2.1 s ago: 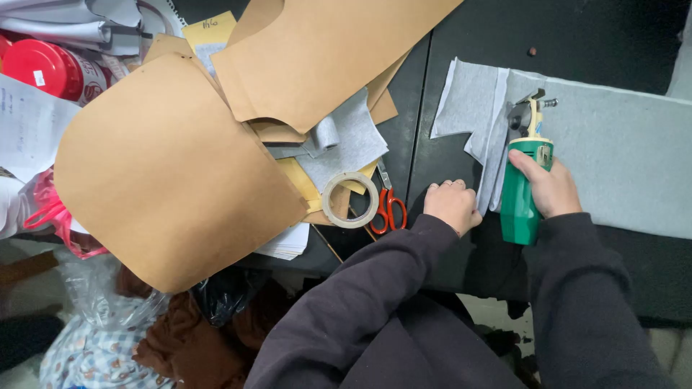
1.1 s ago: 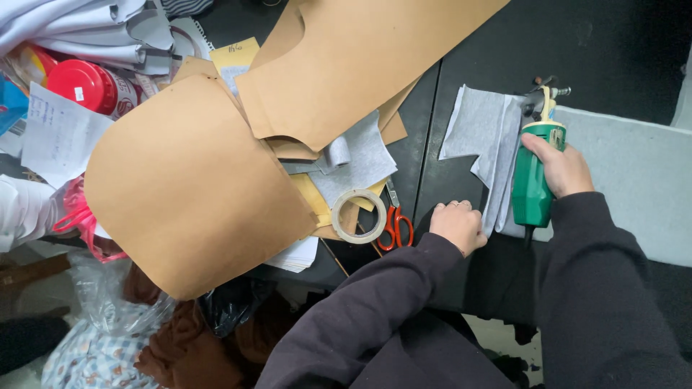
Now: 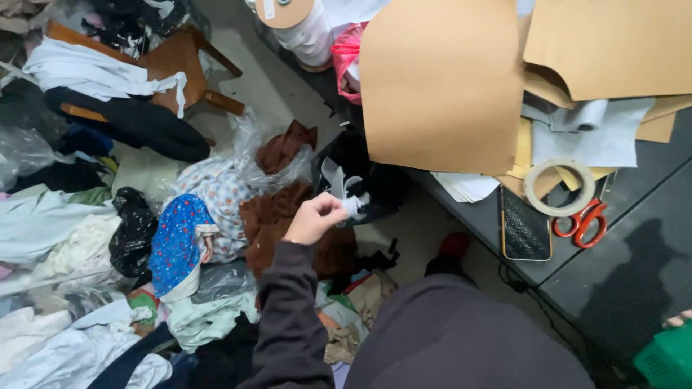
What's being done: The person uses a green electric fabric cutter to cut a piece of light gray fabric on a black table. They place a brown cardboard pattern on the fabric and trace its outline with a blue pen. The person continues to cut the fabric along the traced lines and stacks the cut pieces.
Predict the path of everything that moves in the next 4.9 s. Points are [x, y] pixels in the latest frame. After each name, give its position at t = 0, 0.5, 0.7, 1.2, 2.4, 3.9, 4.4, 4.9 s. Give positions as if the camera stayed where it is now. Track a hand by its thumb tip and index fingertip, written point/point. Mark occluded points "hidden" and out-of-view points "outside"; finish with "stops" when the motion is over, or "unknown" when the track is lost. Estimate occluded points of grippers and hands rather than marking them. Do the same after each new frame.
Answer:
small gray fabric scrap: [343, 192] [326, 172] [326, 172] hidden hidden hidden hidden hidden
left hand: [343, 209]/[339, 209] [423, 250]/[415, 242] [538, 302]/[531, 303] outside outside outside outside outside

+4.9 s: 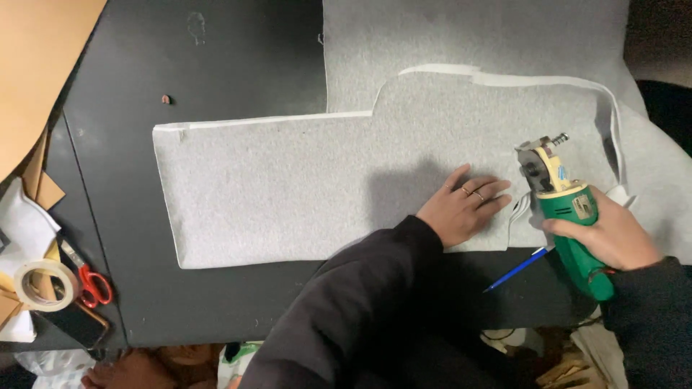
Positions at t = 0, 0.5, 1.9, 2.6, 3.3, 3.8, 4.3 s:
green electric fabric cutter: [566, 214] [562, 179] [534, 115] [473, 129] [444, 135] [447, 144] [458, 140]
left hand: [484, 218]/[507, 196] [488, 213]/[511, 192] [474, 214]/[485, 194] [469, 220]/[480, 198] [369, 167]/[373, 147] [368, 170]/[373, 151] [372, 168]/[375, 153]
right hand: [546, 227]/[567, 203] [541, 192]/[560, 168] [570, 142]/[540, 114] [504, 159]/[486, 114] [454, 170]/[459, 131] [453, 175]/[462, 140] [474, 178]/[478, 139]

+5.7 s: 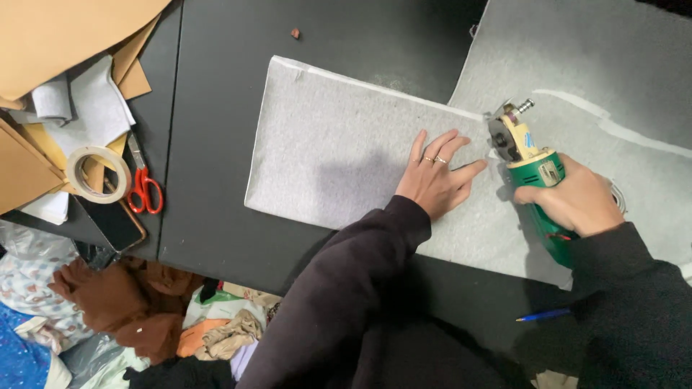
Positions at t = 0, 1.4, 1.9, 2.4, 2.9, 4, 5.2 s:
green electric fabric cutter: [533, 175] [560, 182] [564, 163] [556, 155] [551, 166] [535, 183] [524, 183]
folded light gray fabric panel: [398, 173] [398, 173] [398, 173] [389, 176] [357, 153] stops
left hand: [465, 181]/[482, 165] [473, 185]/[487, 167] [530, 279]/[555, 253] [469, 233]/[474, 213] [441, 196]/[445, 161] [473, 154]/[483, 146] [483, 153]/[487, 146]
right hand: [520, 200]/[541, 170] [551, 210]/[554, 174] [554, 191]/[556, 164] [559, 185]/[552, 152] [547, 195]/[547, 160] [513, 200]/[541, 174] [506, 201]/[539, 181]

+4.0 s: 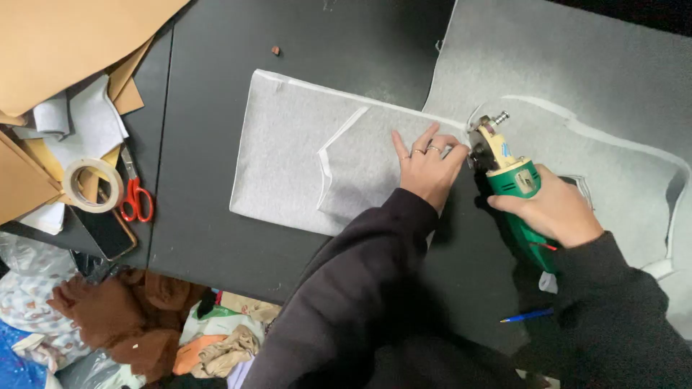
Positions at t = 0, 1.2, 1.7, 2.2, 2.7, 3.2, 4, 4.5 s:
green electric fabric cutter: [514, 186] [504, 187] [514, 192] [510, 192] [505, 184] [502, 169] [522, 154] [523, 155]
left hand: [454, 161]/[462, 153] [464, 160]/[466, 153] [464, 121]/[461, 112] [446, 113]/[448, 102] [449, 185]/[452, 158] [448, 189]/[454, 160] [434, 188]/[450, 161] [443, 178]/[448, 149]
right hand: [494, 203]/[519, 178] [488, 205]/[519, 184] [499, 209]/[513, 187] [496, 214]/[516, 192] [491, 207]/[520, 179] [488, 194]/[516, 169] [527, 193]/[548, 143] [524, 189]/[534, 151]

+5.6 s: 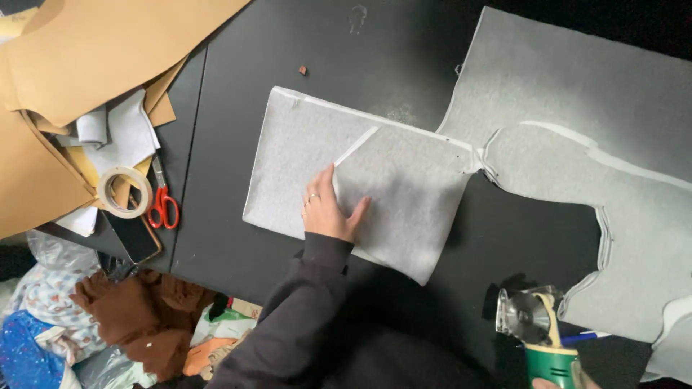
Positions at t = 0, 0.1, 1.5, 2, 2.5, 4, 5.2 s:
green electric fabric cutter: [546, 351] [536, 351] [543, 169] [561, 170] [535, 157] [426, 127] [427, 129]
left hand: [366, 201]/[331, 166] [368, 202]/[330, 165] [453, 205]/[454, 163] [449, 206]/[455, 166] [449, 204]/[454, 163] [410, 195]/[414, 165] [332, 155]/[309, 122]
right hand: [563, 376]/[567, 347] [530, 368]/[537, 340] [561, 202]/[557, 156] [580, 202]/[568, 161] [555, 191]/[547, 147] [443, 156]/[442, 116] [443, 157]/[444, 121]

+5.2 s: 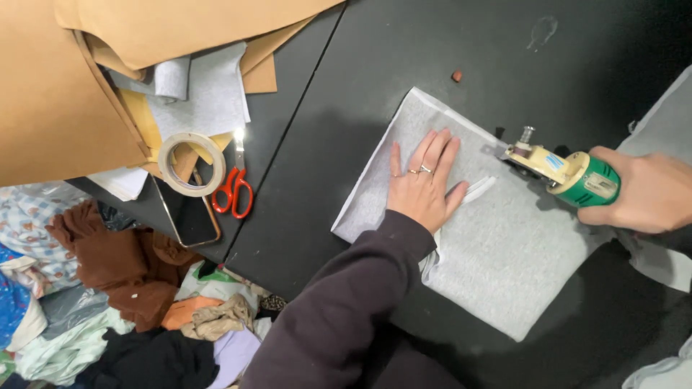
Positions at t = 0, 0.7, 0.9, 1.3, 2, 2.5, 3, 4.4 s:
green electric fabric cutter: [570, 174] [558, 162] [543, 151] [514, 134] [456, 102] [419, 81] outside [594, 362]
folded light gray fabric panel: [470, 214] [470, 214] [470, 214] [470, 214] [470, 214] [470, 214] [510, 212] [410, 209]
large gray fabric remnant: [660, 254] [660, 254] [660, 254] hidden hidden hidden hidden outside
left hand: [465, 182]/[455, 137] [454, 175]/[471, 156] [453, 174]/[469, 155] [450, 174]/[467, 152] [442, 165]/[456, 145] [446, 162]/[453, 145] [401, 180]/[393, 145] [631, 188]/[642, 176]
right hand: [584, 214]/[593, 171] [574, 204]/[579, 159] [556, 195]/[568, 150] [526, 178]/[537, 131] [471, 144]/[481, 97] [432, 127]/[449, 80] [633, 284]/[644, 278] [574, 356]/[603, 372]

